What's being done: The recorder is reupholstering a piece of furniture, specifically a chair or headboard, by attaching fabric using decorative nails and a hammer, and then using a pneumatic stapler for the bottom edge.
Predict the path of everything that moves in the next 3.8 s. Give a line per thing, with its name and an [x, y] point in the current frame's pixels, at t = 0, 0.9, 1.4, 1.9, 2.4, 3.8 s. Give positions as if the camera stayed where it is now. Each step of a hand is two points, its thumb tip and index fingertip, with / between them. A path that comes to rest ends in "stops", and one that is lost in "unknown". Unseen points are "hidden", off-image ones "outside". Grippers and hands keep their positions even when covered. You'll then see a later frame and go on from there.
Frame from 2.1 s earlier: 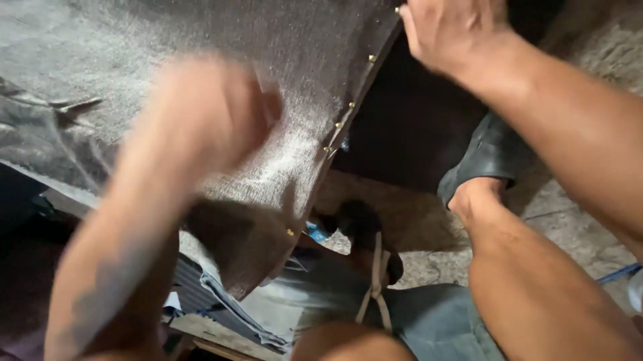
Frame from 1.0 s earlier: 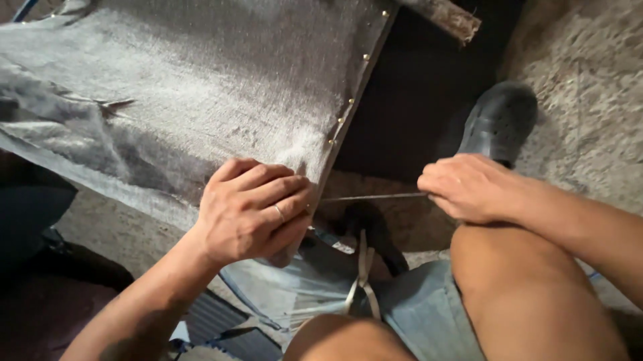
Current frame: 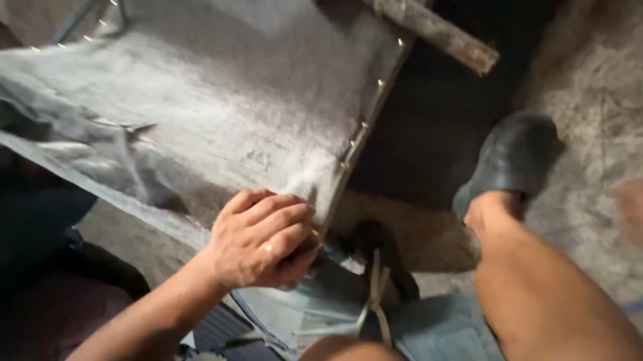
left hand: [316, 242]/[308, 222] [319, 251]/[316, 236] [321, 245]/[315, 240] [321, 253]/[316, 230] [313, 243]/[312, 225] [318, 251]/[316, 219]
right hand: [531, 189]/[529, 177] [349, 267]/[348, 264] [410, 224]/[411, 217] [454, 185]/[454, 173] [339, 241]/[319, 205] [342, 204]/[326, 193]

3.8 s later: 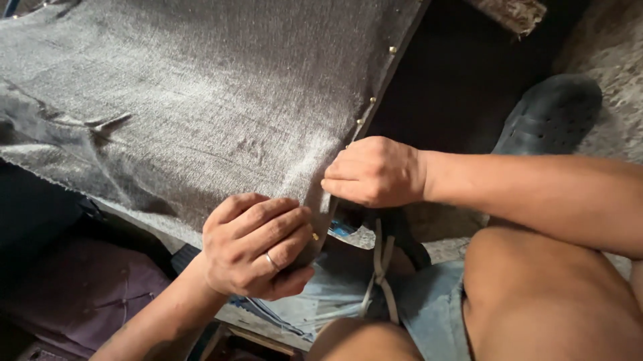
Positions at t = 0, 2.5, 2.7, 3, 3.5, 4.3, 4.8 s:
brass decorative nail: hidden hidden hidden hidden hidden [367, 101] [348, 144]
left hand: [315, 259]/[311, 226] [243, 257]/[248, 224] [240, 246]/[245, 208] [248, 223]/[250, 183] [277, 223]/[282, 185] [348, 111]/[380, 84] [344, 145]/[348, 138]
right hand: [344, 196]/[325, 185] outside unknown

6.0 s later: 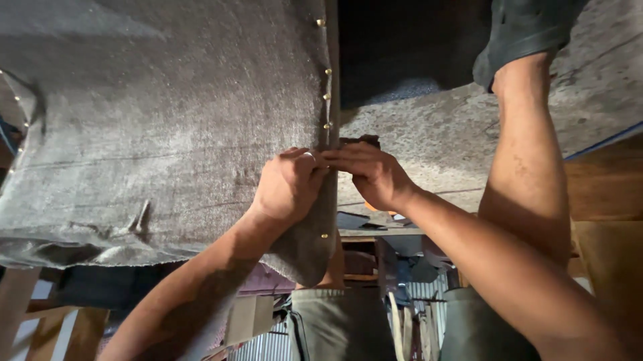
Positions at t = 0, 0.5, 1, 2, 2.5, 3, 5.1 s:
wooden-handled hammer: hidden hidden hidden [386, 175] [380, 184] [387, 173] [412, 149]
left hand: [325, 171]/[320, 168] [320, 171]/[319, 172] [317, 177]/[315, 175] [322, 174]/[316, 161] [324, 175]/[318, 165] [306, 148]/[303, 145] outside
right hand: [358, 172]/[326, 162] [367, 112]/[354, 96] unknown

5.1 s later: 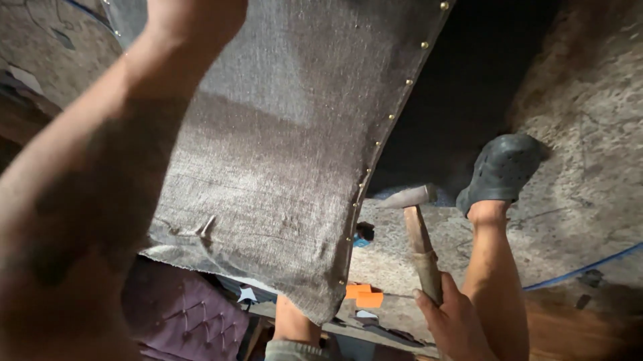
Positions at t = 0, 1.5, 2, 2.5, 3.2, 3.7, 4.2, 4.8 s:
wooden-handled hammer: [419, 236] [419, 240] [422, 239] [416, 241] [409, 240] [413, 239] [407, 244] [390, 246]
left hand: outside [350, 213]/[354, 210] [351, 220]/[354, 217] [350, 220]/[354, 218] [352, 219]/[356, 217] [353, 220]/[356, 217] [351, 225]/[359, 220] [349, 215]/[355, 210]
right hand: [418, 294]/[432, 290] [417, 292]/[429, 285] [418, 289]/[429, 282] [415, 294]/[429, 284] [410, 293]/[424, 288] [414, 292]/[428, 287] [410, 299]/[427, 295] [398, 296]/[410, 283]

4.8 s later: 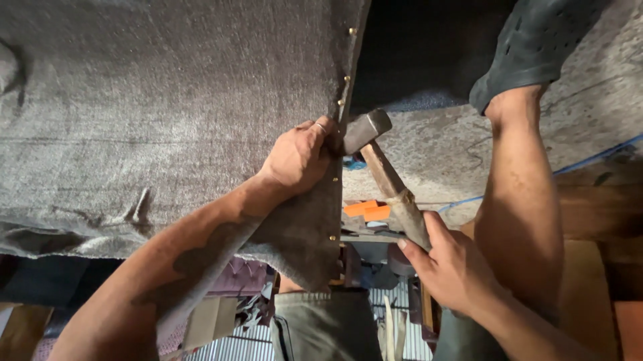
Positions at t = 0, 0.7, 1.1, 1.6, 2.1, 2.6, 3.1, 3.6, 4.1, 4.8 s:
wooden-handled hammer: [387, 178] [382, 176] [379, 174] [392, 166] [402, 157] [410, 155] [412, 154] [409, 177] [408, 213] [416, 212]
left hand: [326, 149]/[332, 140] [328, 144]/[330, 137] [313, 127]/[315, 118] outside unknown
right hand: [404, 241]/[417, 220] [400, 239]/[414, 214] [396, 236]/[413, 217] [406, 229]/[428, 213] [414, 227]/[430, 207] [417, 224]/[436, 210] [418, 223]/[438, 212] [420, 250]/[438, 231] [425, 288]/[437, 257] [426, 288]/[443, 260]

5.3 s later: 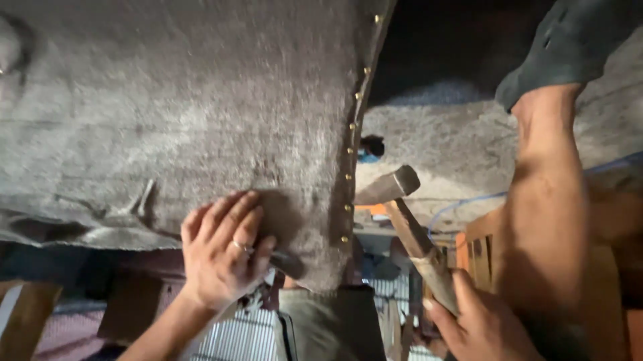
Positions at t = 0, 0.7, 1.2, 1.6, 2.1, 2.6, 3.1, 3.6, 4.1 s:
wooden-handled hammer: [410, 231] [391, 179] outside outside stops
blue pneumatic stapler: [371, 148] [371, 148] hidden hidden hidden hidden hidden [324, 137] [298, 150]
left hand: [271, 230]/[260, 202] [257, 251]/[244, 228] [227, 277]/[207, 265] [210, 286]/[196, 271] outside outside outside outside unknown
right hand: [431, 305]/[447, 270] [423, 251]/[454, 206] outside [208, 238]/[206, 217] [111, 262]/[48, 266] [90, 247]/[27, 248] [254, 214]/[257, 212] [267, 160]/[269, 157] [244, 177]/[246, 174]

